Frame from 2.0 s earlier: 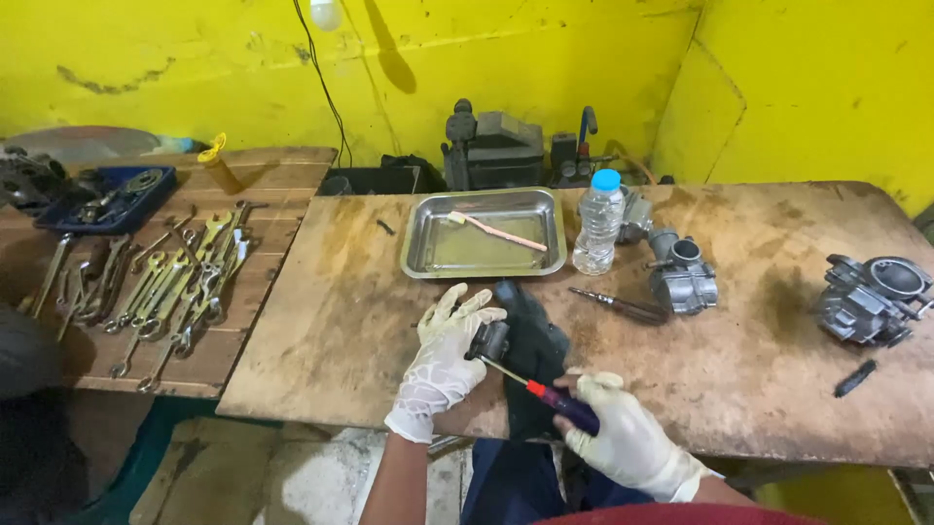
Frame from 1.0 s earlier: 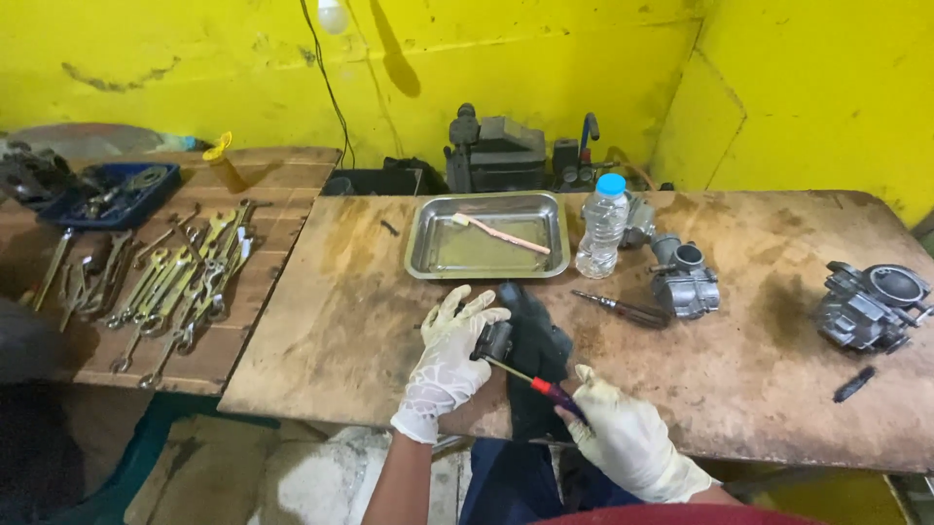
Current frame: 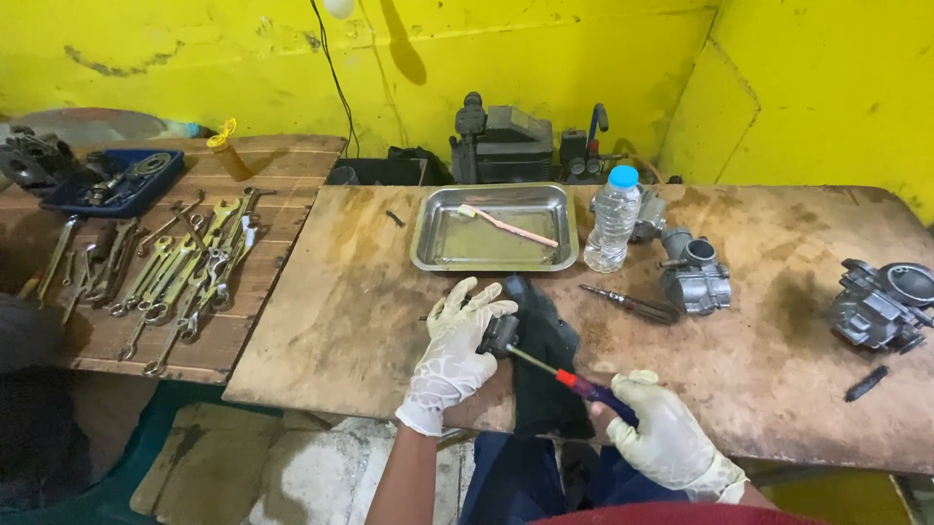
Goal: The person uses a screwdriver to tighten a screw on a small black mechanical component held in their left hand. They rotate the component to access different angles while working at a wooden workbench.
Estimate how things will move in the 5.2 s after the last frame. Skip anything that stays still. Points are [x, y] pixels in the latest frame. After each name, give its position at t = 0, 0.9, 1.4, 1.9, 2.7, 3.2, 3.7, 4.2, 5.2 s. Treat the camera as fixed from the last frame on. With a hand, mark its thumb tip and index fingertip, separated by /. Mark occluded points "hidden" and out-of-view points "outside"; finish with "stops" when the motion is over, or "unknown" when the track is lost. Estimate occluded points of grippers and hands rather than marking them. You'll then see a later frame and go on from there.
screwdriver with purple and red handle: [574, 384] [556, 378] stops
right hand: [597, 405]/[613, 411] [581, 402]/[567, 368] [569, 407]/[568, 376] [563, 409]/[569, 377] [568, 383]/[571, 387] [561, 395]/[570, 371] [563, 404]/[567, 381] [573, 401]/[575, 382] [574, 394]/[591, 378]

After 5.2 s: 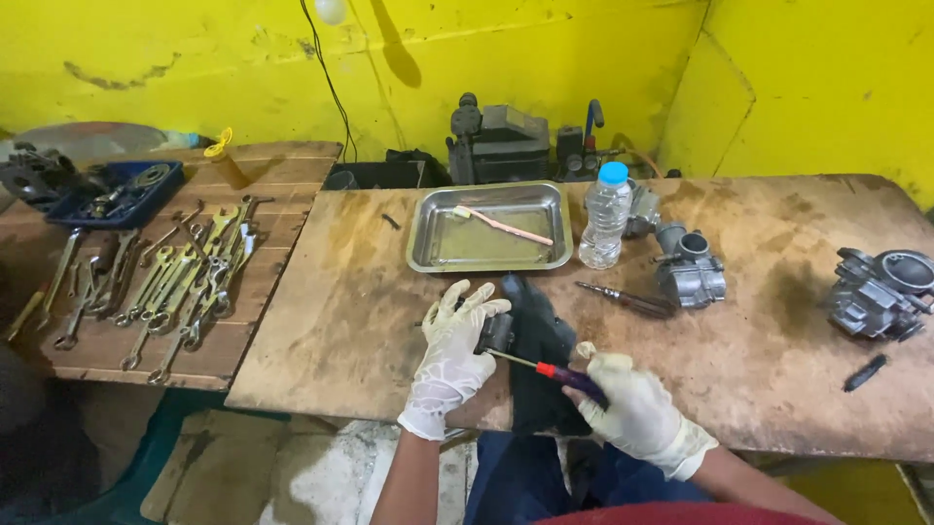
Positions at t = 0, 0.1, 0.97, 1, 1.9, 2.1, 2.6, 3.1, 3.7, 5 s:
screwdriver with purple and red handle: [553, 373] [552, 375] [554, 374] [554, 373] [552, 372] [552, 371] [551, 373] [553, 373] [552, 371] [569, 358]
small black mechanical component: [495, 332] [494, 332] [495, 332] [495, 332] [495, 332] [493, 332] [495, 331] [495, 330] [494, 330] [465, 331]
left hand: [479, 363]/[506, 309] [480, 364]/[507, 311] [478, 364]/[507, 310] [478, 364]/[506, 310] [477, 363]/[506, 311] [484, 356]/[508, 314] [482, 363]/[509, 304] [479, 365]/[505, 306] [480, 362]/[505, 305] [480, 360]/[472, 303]
right hand: [571, 391]/[588, 375] [568, 393]/[579, 379] [570, 394]/[586, 384] [571, 392]/[594, 388] [566, 389]/[572, 360] [566, 374]/[565, 372] [562, 377]/[585, 394] [560, 374]/[594, 393] [560, 373]/[582, 392] [586, 382]/[610, 389]

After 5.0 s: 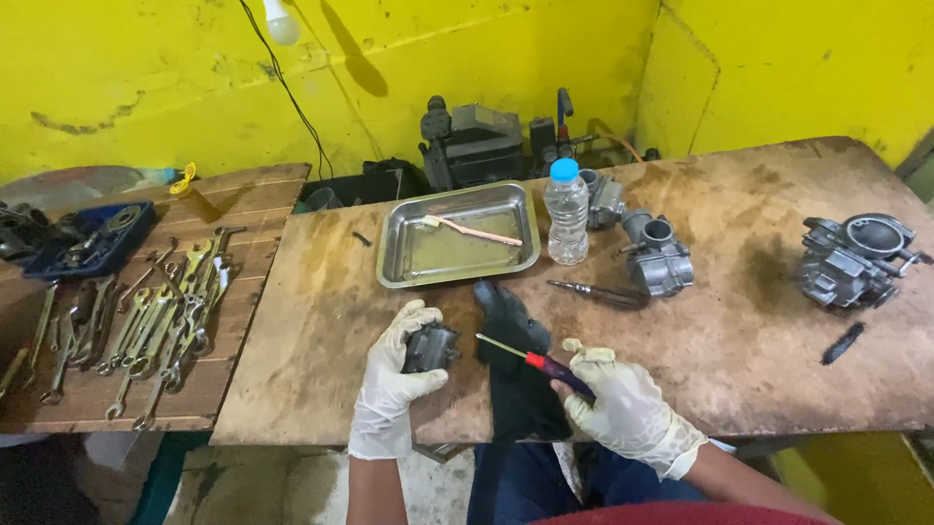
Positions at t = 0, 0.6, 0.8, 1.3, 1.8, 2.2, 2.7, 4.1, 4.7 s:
screwdriver with purple and red handle: [541, 363] [520, 368] [517, 366] [495, 359] [486, 322] [467, 295] [437, 277] [424, 265] [388, 253]
small black mechanical component: [430, 349] [430, 352] [428, 354] [428, 351] [427, 342] [420, 330] [410, 321] [407, 316] [393, 311]
left hand: [448, 377]/[436, 319] [444, 379]/[436, 321] [445, 381]/[435, 323] [444, 381]/[434, 319] [450, 368]/[430, 313] [433, 343]/[416, 297] [410, 320]/[404, 286] [403, 314]/[392, 288] [381, 311]/[373, 287]
right hand: [560, 385]/[584, 390] [538, 387]/[528, 357] [534, 387]/[526, 356] [495, 342]/[527, 370] [496, 323]/[498, 309] [468, 286]/[462, 259] [442, 256]/[424, 223] [412, 243]/[401, 210] [379, 236]/[353, 204]

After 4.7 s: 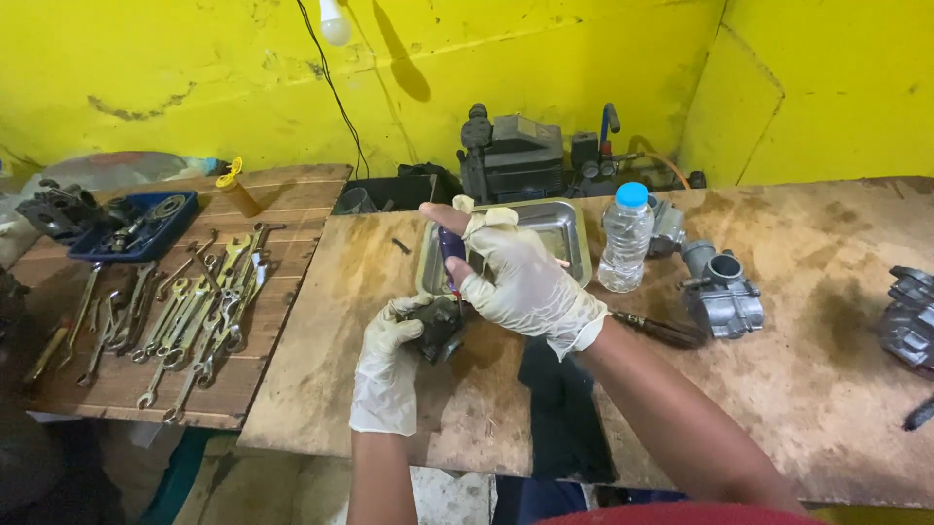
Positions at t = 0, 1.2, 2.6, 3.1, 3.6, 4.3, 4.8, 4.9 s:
screwdriver with purple and red handle: [454, 274] [468, 274] [570, 352] [573, 348] [573, 344] stops
small black mechanical component: [436, 327] [438, 329] [489, 346] stops
left hand: [424, 326]/[418, 300] [420, 327]/[417, 301] [505, 373]/[498, 328] [505, 366]/[499, 325] stops
right hand: [446, 255]/[422, 220] [449, 254]/[444, 216] [612, 367]/[633, 360] [611, 351]/[622, 340] [603, 372]/[627, 333] [597, 351]/[618, 332] [597, 347]/[599, 332] [597, 357]/[593, 332]

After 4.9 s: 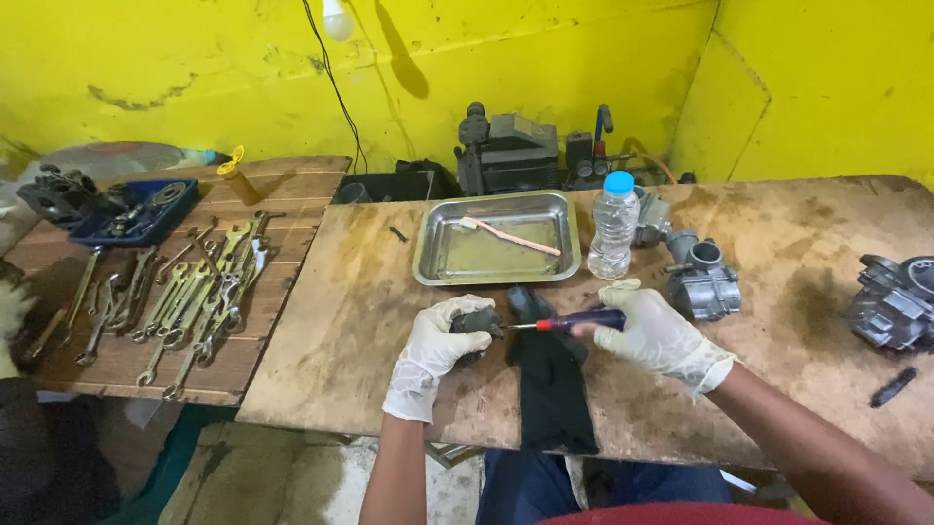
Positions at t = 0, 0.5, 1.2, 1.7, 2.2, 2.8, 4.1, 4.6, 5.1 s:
screwdriver with purple and red handle: [553, 324] [552, 323] [552, 323] [549, 329] [550, 330] [550, 332] [573, 358] [567, 346] [557, 346]
right hand: [583, 336]/[579, 313] [581, 333]/[582, 308] [577, 342]/[582, 305] [582, 334]/[577, 330] [591, 343]/[596, 323] [561, 351]/[594, 347] [597, 375]/[627, 385] [582, 366]/[604, 356] [569, 363]/[592, 356]

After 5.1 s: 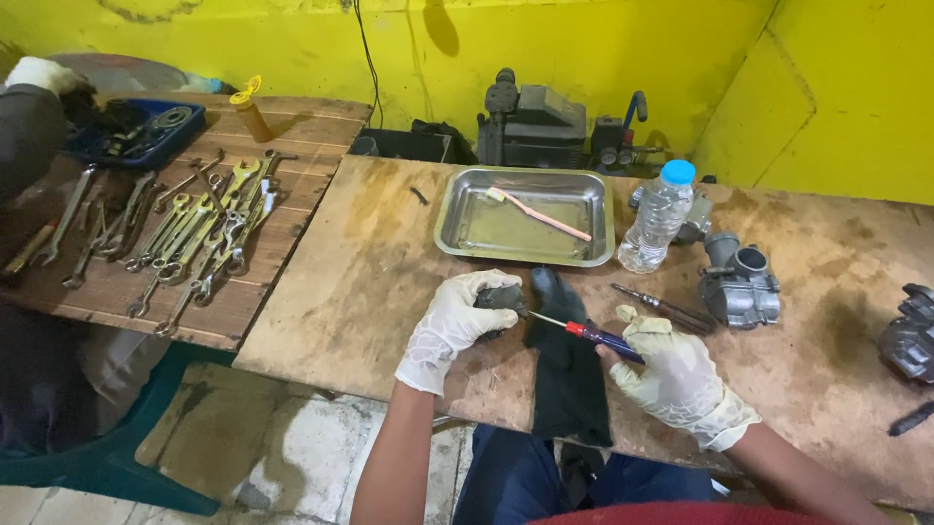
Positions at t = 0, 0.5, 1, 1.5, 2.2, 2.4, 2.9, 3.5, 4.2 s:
screwdriver with purple and red handle: [584, 332] [594, 363] [612, 378] [647, 351] [588, 352] [586, 351] [585, 348] [581, 340] [574, 342]
dark cloth rag: [568, 359] [570, 356] [584, 353] [618, 337] [667, 320] stops
left hand: [524, 321]/[518, 284] [516, 327]/[520, 290] [510, 332]/[517, 292] [512, 334]/[517, 294] [516, 329]/[522, 293] [516, 333]/[522, 296] [517, 331]/[522, 296] [518, 338]/[517, 294] [522, 340]/[516, 298]
right hand: [594, 352]/[620, 348] [617, 401]/[635, 377] [645, 420]/[660, 425] [679, 387]/[682, 385] [616, 381]/[603, 355] [613, 383]/[601, 353] [609, 378]/[596, 349] [597, 367]/[613, 347] [588, 376]/[595, 331]

